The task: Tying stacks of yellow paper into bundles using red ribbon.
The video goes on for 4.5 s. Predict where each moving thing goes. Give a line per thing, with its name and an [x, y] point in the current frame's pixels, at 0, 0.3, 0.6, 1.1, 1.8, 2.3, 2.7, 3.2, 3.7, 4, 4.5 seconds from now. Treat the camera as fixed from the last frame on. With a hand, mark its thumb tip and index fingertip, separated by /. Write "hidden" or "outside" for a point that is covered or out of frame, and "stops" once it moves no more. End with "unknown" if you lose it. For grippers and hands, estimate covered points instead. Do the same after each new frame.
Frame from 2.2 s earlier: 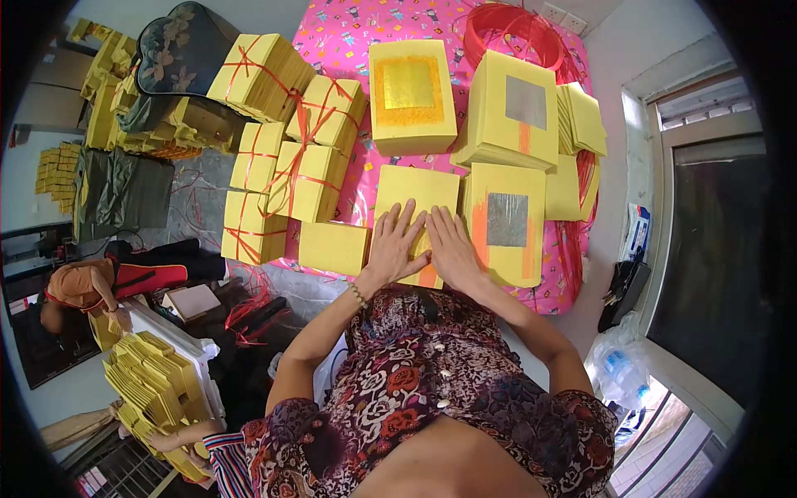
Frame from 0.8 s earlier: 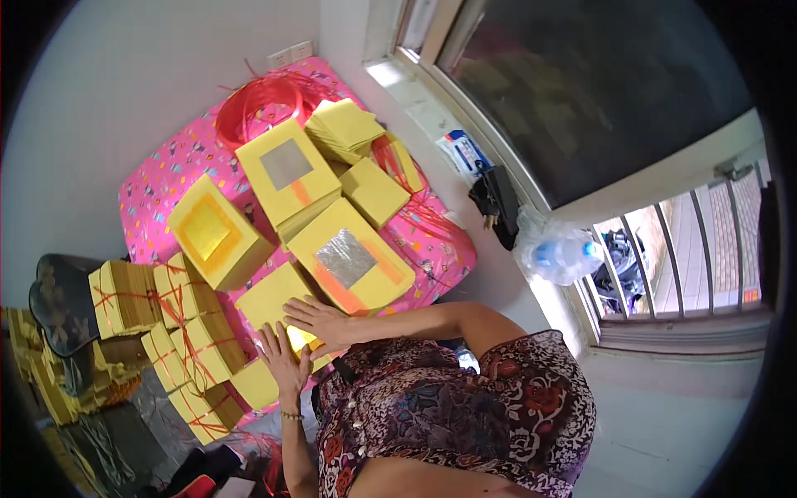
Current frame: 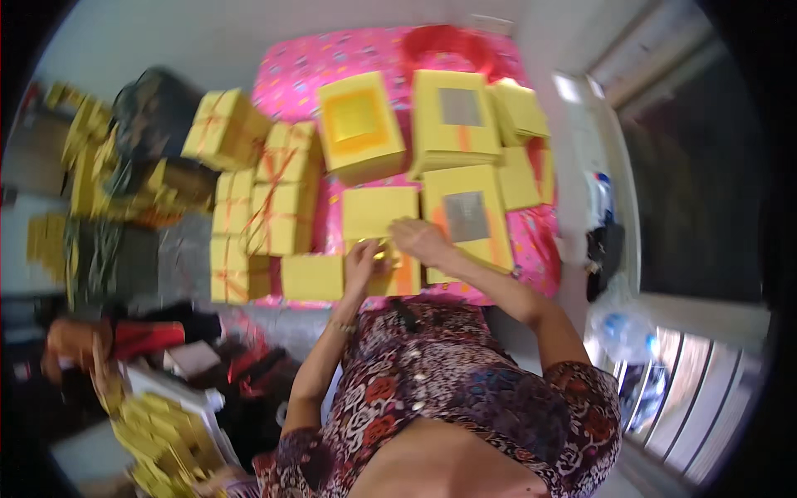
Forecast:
yellow joss paper sheet with gold foil: [380, 213] [369, 208] [332, 254] [313, 276] [315, 275] [318, 273] [317, 275] [318, 274] [308, 275] stops
left hand: [374, 242]/[376, 240] [370, 225]/[372, 229] [326, 274]/[329, 270] [313, 292]/[310, 288] [314, 287]/[312, 290] [319, 288]/[316, 294] [314, 287]/[314, 292] [320, 286]/[303, 294] [344, 281]/[331, 266] [382, 296]/[380, 279] [380, 291]/[377, 286]
right hand: [400, 243]/[394, 231] [394, 242]/[390, 231] [385, 252]/[380, 242] [394, 257]/[388, 249] [400, 259]/[393, 251] [403, 259]/[394, 250] unknown

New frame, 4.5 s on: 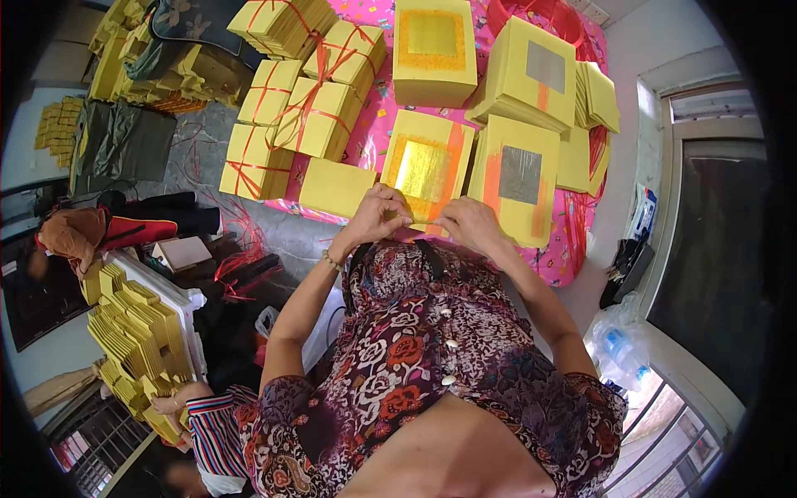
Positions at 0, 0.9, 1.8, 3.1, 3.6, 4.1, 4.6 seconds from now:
yellow joss paper sheet with gold foil: [426, 171] [428, 152] [428, 145] stops
left hand: [408, 224]/[406, 218] [422, 188]/[427, 158] unknown
right hand: [440, 222]/[448, 221] [454, 153]/[461, 148] [431, 131]/[431, 117] [428, 135]/[429, 119] [442, 185]/[439, 159] [438, 204]/[440, 167] [435, 207]/[440, 167]

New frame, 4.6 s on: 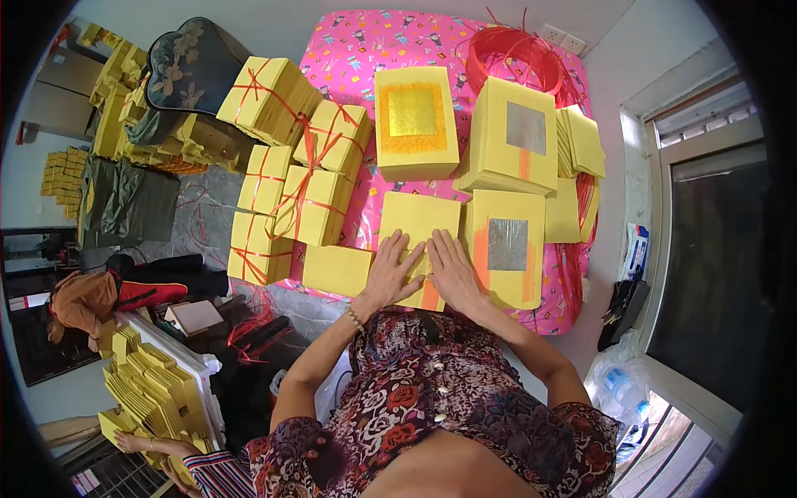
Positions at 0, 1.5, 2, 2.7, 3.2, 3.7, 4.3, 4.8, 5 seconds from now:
yellow joss paper sheet with gold foil: [420, 223] [418, 222] [413, 221] [336, 271] [340, 265] [341, 265] [335, 271] stops
left hand: [422, 279]/[423, 244] [398, 262]/[394, 239] [415, 232]/[414, 233] [333, 288]/[331, 280] [339, 274]/[335, 270] [338, 273]/[316, 276] [388, 298]/[385, 279] [399, 303]/[401, 288] [403, 301]/[402, 292]
right hand: [430, 278]/[431, 241] [425, 256]/[427, 236] [430, 252]/[431, 244] [429, 283]/[427, 267] [433, 280]/[429, 265] [432, 280]/[428, 266] [433, 307]/[433, 287] [434, 303]/[439, 295] [435, 298]/[442, 293]

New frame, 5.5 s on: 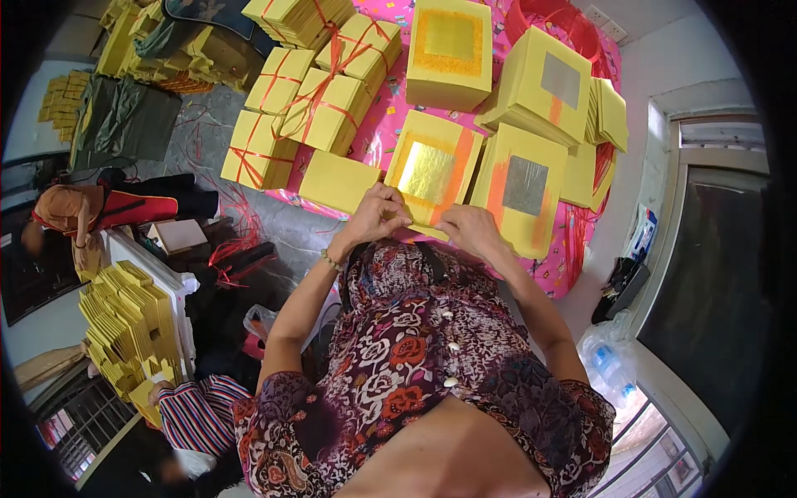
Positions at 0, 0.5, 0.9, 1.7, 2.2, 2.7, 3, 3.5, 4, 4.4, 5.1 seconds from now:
yellow joss paper sheet with gold foil: [432, 173] [431, 172] [432, 173] [434, 149] stops
left hand: [408, 226]/[405, 220] [407, 224]/[405, 218] [409, 222]/[412, 201] [446, 195]/[452, 158] [446, 195]/[451, 156] [446, 194]/[451, 157] [447, 196]/[447, 156] [438, 208]/[435, 167] [435, 212]/[435, 168] [433, 216]/[434, 170] [413, 211]/[419, 166]
right hand: [439, 226]/[447, 224] [438, 229]/[449, 226] [437, 223]/[444, 217] [455, 129]/[455, 119] [448, 128]/[442, 119] [447, 130]/[442, 120] [448, 129]/[442, 121] [444, 130]/[440, 121] [446, 194]/[446, 160] [437, 212]/[442, 173] [420, 224]/[441, 173]

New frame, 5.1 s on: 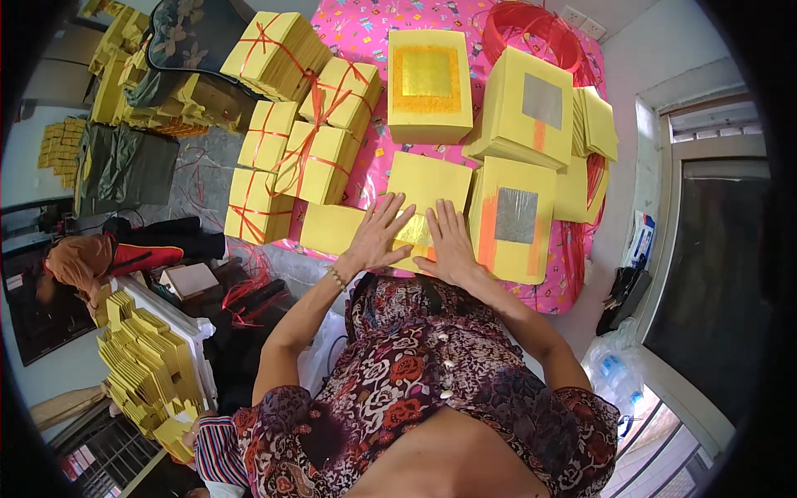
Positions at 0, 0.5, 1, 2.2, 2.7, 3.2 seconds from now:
yellow joss paper sheet with gold foil: [428, 184] [428, 183] [426, 181] [341, 225] stops
left hand: [411, 249]/[411, 205] [409, 243]/[405, 201] [425, 224]/[419, 218] [336, 241]/[328, 237] stops
right hand: [418, 260]/[433, 209] [425, 243]/[432, 205] [445, 218]/[441, 199] [419, 247]/[415, 226] [424, 243]/[421, 222] [425, 243]/[421, 223]

